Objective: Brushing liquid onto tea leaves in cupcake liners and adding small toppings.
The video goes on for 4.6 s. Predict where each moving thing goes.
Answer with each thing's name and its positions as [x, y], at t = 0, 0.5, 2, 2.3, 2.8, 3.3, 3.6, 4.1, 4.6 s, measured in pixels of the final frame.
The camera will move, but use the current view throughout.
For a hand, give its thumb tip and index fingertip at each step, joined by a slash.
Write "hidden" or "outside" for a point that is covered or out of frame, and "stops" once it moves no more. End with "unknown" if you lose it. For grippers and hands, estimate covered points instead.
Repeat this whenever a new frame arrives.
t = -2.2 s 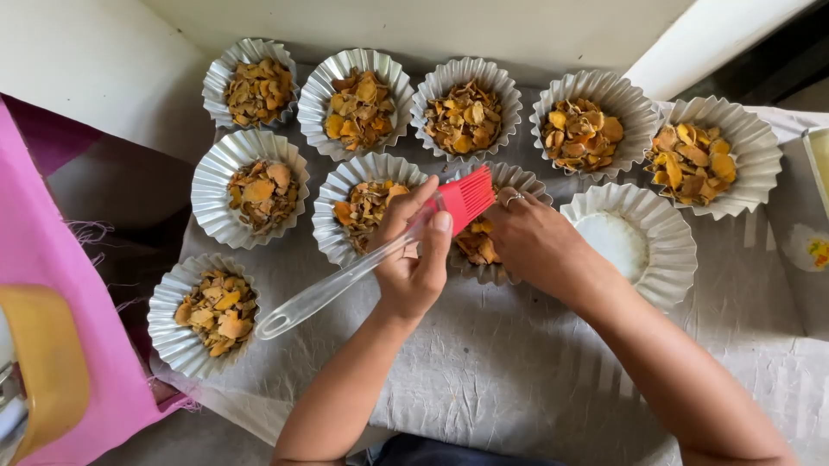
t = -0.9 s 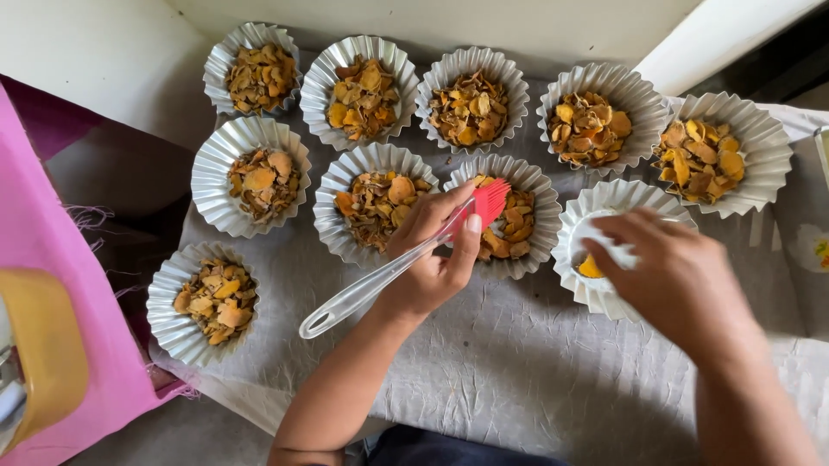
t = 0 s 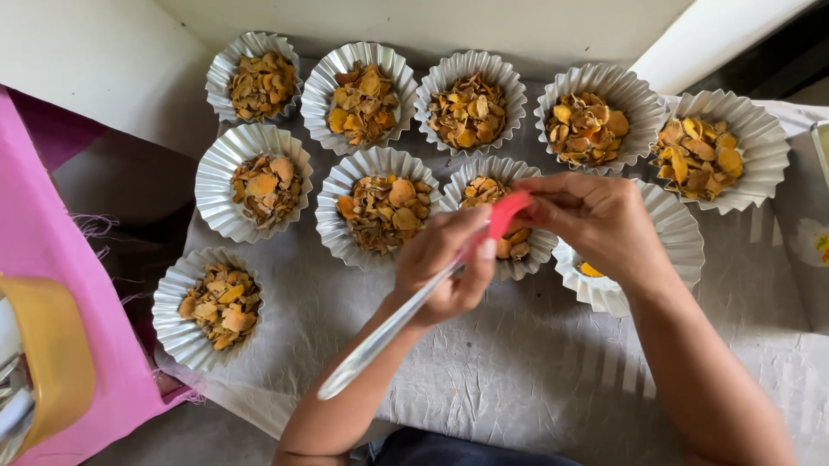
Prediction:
red silicone brush with clear handle: [433, 286] [417, 269] [406, 266] [398, 262] [395, 267] [438, 290] [403, 243] [380, 239] [376, 241]
dried orange-brown slice: hidden hidden hidden hidden hidden [511, 209] [539, 240] [621, 258] hidden
left hand: [471, 226]/[471, 195] [470, 222]/[464, 192] [471, 224]/[473, 197] [460, 220]/[454, 189] [457, 217]/[458, 188] [498, 249]/[504, 223] [476, 239]/[483, 206] [456, 218]/[454, 188] [452, 217]/[450, 186]
right hand: [525, 210]/[518, 188] [585, 239]/[586, 213] [628, 238]/[625, 219] [589, 239]/[583, 225] [482, 243]/[496, 241] [530, 224]/[522, 216] [537, 248]/[530, 244] [626, 262]/[651, 273] [515, 255]/[512, 254]

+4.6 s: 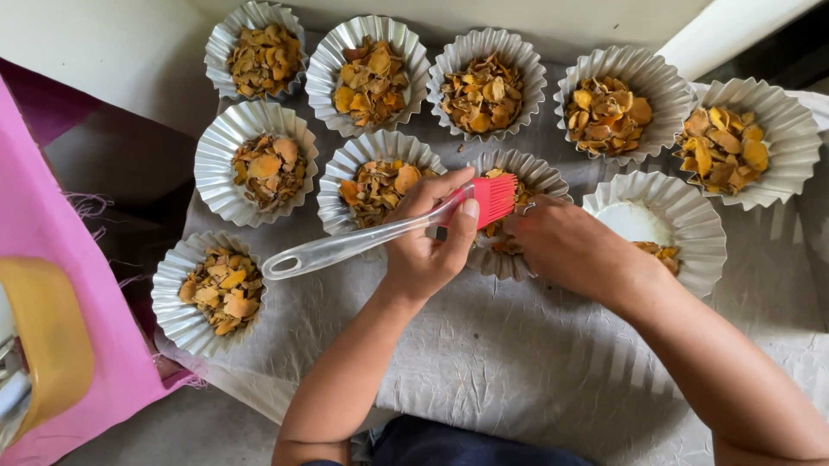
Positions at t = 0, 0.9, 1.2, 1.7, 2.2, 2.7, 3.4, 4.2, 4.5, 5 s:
red silicone brush with clear handle: [392, 230] [393, 229] [401, 229] [416, 230] [415, 227] [437, 225] [477, 222] [497, 174] [469, 194] [418, 224]
dried orange-brown slice: hidden hidden hidden hidden hidden [536, 209] [621, 219] hidden hidden hidden
left hand: [473, 206]/[472, 174] [476, 205]/[472, 173] [480, 205]/[476, 171] [489, 203]/[492, 172] [487, 201]/[490, 171] [510, 206]/[517, 177] [550, 187]/[561, 154] [554, 185]/[560, 149] [556, 195]/[565, 164] [509, 204]/[509, 170]
right hand: [530, 246]/[526, 245] [658, 265]/[657, 255] [543, 248]/[542, 225] [517, 250]/[514, 230] [517, 240]/[512, 235] [547, 221]/[535, 194] [631, 242]/[633, 206] [552, 215]/[543, 219] [583, 202]/[577, 162] [639, 236]/[639, 213]

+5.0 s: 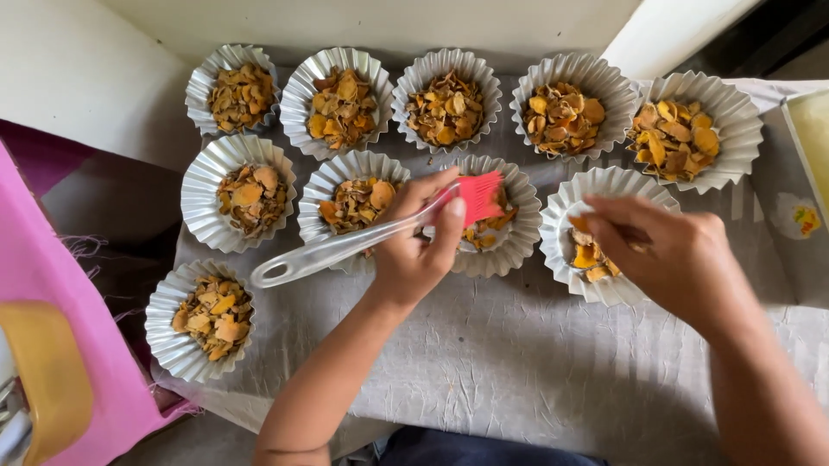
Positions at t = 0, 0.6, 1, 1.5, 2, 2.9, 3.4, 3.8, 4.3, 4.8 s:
red silicone brush with clear handle: [382, 233] [367, 241] [368, 245] [432, 287] [380, 268] [419, 292] [359, 259] [372, 265] [401, 263] [375, 269]
left hand: [463, 207]/[461, 176] [432, 212]/[430, 183] [433, 215]/[430, 185] [475, 240]/[476, 215] [438, 223]/[431, 193] [480, 253]/[485, 226] [421, 218]/[411, 188] [426, 217]/[418, 190] [450, 227]/[449, 198] [438, 226]/[430, 196]
right hand: [590, 227]/[588, 205] [480, 198]/[484, 200] [495, 201]/[498, 195] [519, 199]/[520, 195] [527, 219]/[516, 210] [513, 239]/[504, 218] [582, 237]/[592, 211] [454, 228]/[480, 211] [510, 219]/[503, 218] [622, 261]/[633, 265]

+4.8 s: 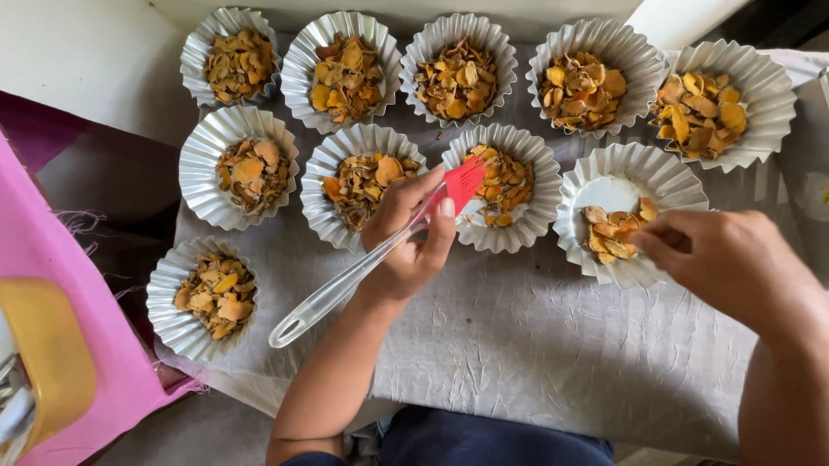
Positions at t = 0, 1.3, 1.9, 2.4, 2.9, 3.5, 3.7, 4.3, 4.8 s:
red silicone brush with clear handle: [381, 251] [402, 265] [401, 257] [391, 255] [392, 253] [376, 237] [367, 243] [375, 248] [423, 268]
left hand: [447, 206]/[439, 174] [462, 224]/[459, 192] [462, 216]/[448, 182] [447, 205]/[436, 174] [455, 205]/[444, 171] [438, 199]/[427, 165] [427, 197]/[414, 163] [433, 200]/[422, 167] [485, 228]/[488, 196]
right hand: [638, 244]/[648, 248] [531, 203]/[522, 167] [592, 207]/[587, 182] [484, 172]/[503, 176] [540, 182]/[539, 184] [616, 212]/[633, 185] [507, 175]/[507, 166] [495, 190]/[499, 164] [512, 209]/[506, 191]

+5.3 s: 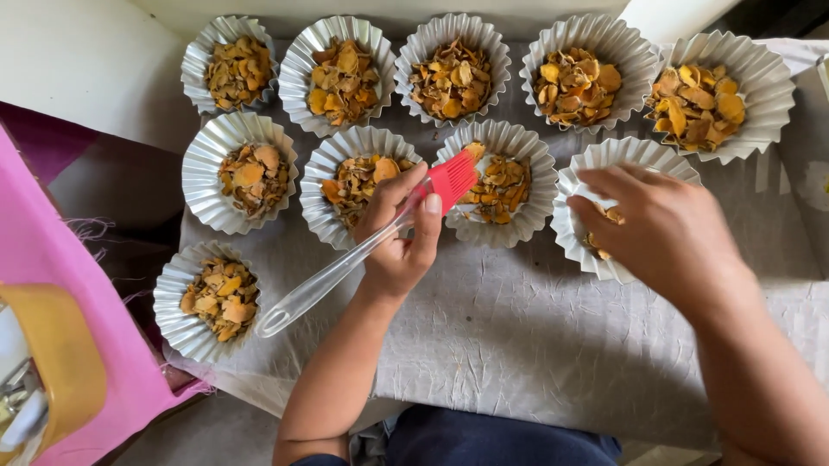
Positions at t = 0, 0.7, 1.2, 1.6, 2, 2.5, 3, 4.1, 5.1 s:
red silicone brush with clear handle: [370, 242] [366, 239] [390, 251] [374, 244] [370, 241] [370, 243] [397, 246] [361, 228] [370, 233]
dried yellow-orange slice: hidden hidden [521, 195] [557, 185] hidden hidden hidden hidden hidden
left hand: [433, 202]/[422, 169] [425, 197]/[416, 166] [454, 222]/[453, 187] [441, 219]/[436, 188] [435, 209]/[425, 172] [435, 205]/[423, 170] [471, 220]/[470, 188] [428, 196]/[419, 162] [435, 202]/[425, 166]
right hand: [572, 204]/[578, 169] [480, 172]/[486, 164] [525, 204]/[512, 161] [572, 185]/[563, 139] [575, 221]/[574, 182] [486, 201]/[493, 196] [524, 186]/[518, 184] [487, 182]/[490, 180] [591, 219]/[580, 188]

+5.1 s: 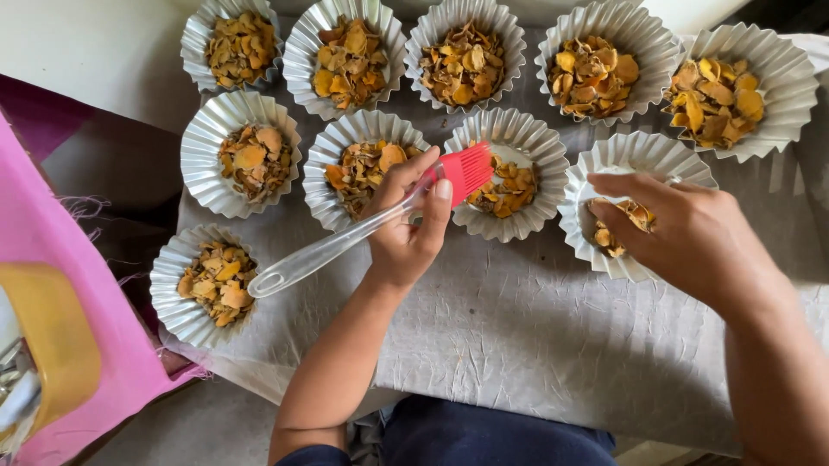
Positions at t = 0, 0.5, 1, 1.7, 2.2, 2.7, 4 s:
red silicone brush with clear handle: [376, 221] [369, 218] [396, 236] [392, 226] [407, 243] [395, 241] [456, 267]
left hand: [443, 192]/[434, 154] [435, 182]/[425, 148] [463, 206]/[460, 171] [456, 192]/[448, 158] [472, 215]/[467, 181] [461, 200]/[451, 168] [497, 217]/[504, 191]
right hand: [601, 215]/[592, 182] [498, 174]/[494, 164] [529, 184]/[527, 151] [522, 196]/[525, 195] [520, 169]/[518, 142] [634, 207]/[636, 172] [532, 176]/[527, 147]

